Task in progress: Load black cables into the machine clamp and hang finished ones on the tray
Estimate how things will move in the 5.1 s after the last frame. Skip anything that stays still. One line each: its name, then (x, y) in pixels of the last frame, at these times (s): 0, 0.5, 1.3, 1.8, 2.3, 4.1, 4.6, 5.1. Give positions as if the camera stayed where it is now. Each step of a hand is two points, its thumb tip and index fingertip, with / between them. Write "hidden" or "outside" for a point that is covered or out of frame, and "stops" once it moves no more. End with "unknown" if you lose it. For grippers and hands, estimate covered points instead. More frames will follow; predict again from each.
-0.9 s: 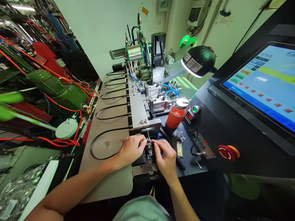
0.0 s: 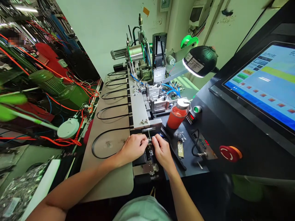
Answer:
black cable: (92, 147) (89, 147) (89, 147) (88, 147) (88, 147) (91, 147) (95, 131) (95, 131)
left hand: (146, 140)/(147, 146) (146, 142)/(149, 140) (144, 143)/(145, 144) (144, 143)/(145, 144) (144, 142)/(145, 145) (129, 135)/(129, 136) (62, 157)/(57, 158) (52, 139)/(59, 139)
right hand: (153, 137)/(156, 147) (153, 137)/(155, 146) (159, 140)/(154, 141) (159, 142)/(154, 144) (159, 142)/(154, 144) (176, 155)/(174, 150) unknown

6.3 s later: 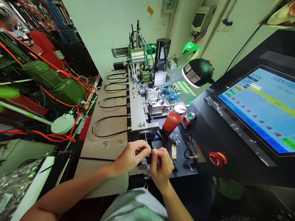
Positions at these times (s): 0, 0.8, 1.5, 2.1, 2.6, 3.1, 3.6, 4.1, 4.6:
black cable: (81, 158) (81, 158) (81, 157) (83, 153) (82, 153) (82, 154) (67, 151) (65, 146) (62, 140)
left hand: (152, 149)/(150, 156) (143, 142)/(143, 149) (143, 142)/(143, 149) (143, 143)/(143, 145) (142, 147)/(145, 148) (138, 144)/(136, 147) (116, 137)/(114, 144) unknown
right hand: (155, 152)/(151, 155) (156, 149)/(154, 155) (156, 147)/(154, 153) (150, 141)/(151, 148) (150, 141)/(151, 148) (154, 146)/(148, 143) (168, 155)/(162, 152) (160, 154)/(154, 152) (159, 154)/(153, 154)

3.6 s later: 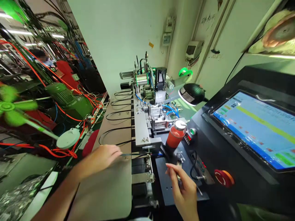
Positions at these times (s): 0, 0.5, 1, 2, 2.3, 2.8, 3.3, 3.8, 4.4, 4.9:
black cable: (76, 163) (77, 158) (78, 151) (104, 166) (100, 162) (96, 160) (97, 159) (93, 155) (95, 158) (101, 141)
right hand: (172, 171)/(166, 168) (164, 170)/(158, 168) (163, 170)/(157, 170) (160, 168)/(158, 173) (160, 164)/(157, 169) (162, 162)/(160, 167) (153, 155)/(154, 165) (154, 155)/(155, 164) (163, 161)/(158, 160) unknown

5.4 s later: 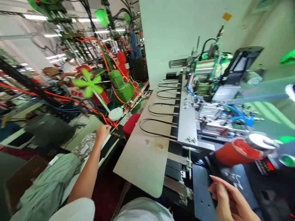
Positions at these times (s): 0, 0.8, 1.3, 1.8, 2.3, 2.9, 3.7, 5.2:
black cable: hidden (141, 131) (140, 133) (135, 135) (135, 135) (136, 136) (133, 137) (132, 138)
left hand: (112, 124)/(112, 126) (194, 172)/(192, 177) (197, 164)/(191, 169) (186, 156)/(184, 163) (186, 157)/(184, 163) (185, 161)/(189, 162) (181, 157)/(178, 158) (167, 144)/(164, 147)
right hand: (216, 185)/(212, 178) (200, 178)/(199, 186) (200, 169)/(195, 177) (207, 170)/(204, 178) (197, 160)/(197, 171) (196, 158)/(195, 168) (208, 171)/(198, 166) (224, 185)/(214, 178)

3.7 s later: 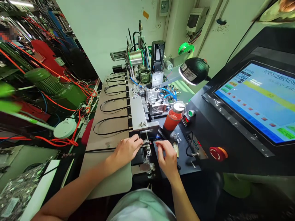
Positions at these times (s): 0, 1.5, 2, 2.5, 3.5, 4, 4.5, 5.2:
black cable: (86, 152) (83, 154) (83, 144) (82, 132) (98, 154) (92, 148) stops
left hand: (141, 144)/(140, 146) (125, 139)/(124, 144) unknown
right hand: (159, 145)/(153, 145) (168, 149)/(163, 148) (169, 147)/(164, 144) (164, 150)/(159, 149) (157, 151)/(155, 155) (165, 144)/(162, 148) (160, 144)/(158, 150) (152, 140)/(153, 148)

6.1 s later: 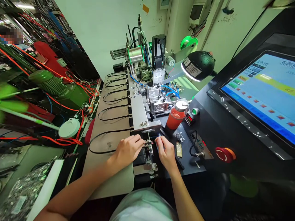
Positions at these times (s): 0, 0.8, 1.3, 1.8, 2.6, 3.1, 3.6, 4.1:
black cable: (89, 146) (95, 130) stops
black cable: hidden hidden hidden hidden (87, 162) (83, 170) (86, 161) (85, 163)
left hand: (143, 144)/(146, 145) (115, 132)/(116, 133) (69, 160)/(65, 159) (56, 152)/(59, 151) (153, 151)/(153, 154) (156, 150)/(155, 155) (146, 142)/(146, 147) (147, 141)/(147, 146)
right hand: (157, 138)/(156, 145) (171, 152)/(167, 150) unknown

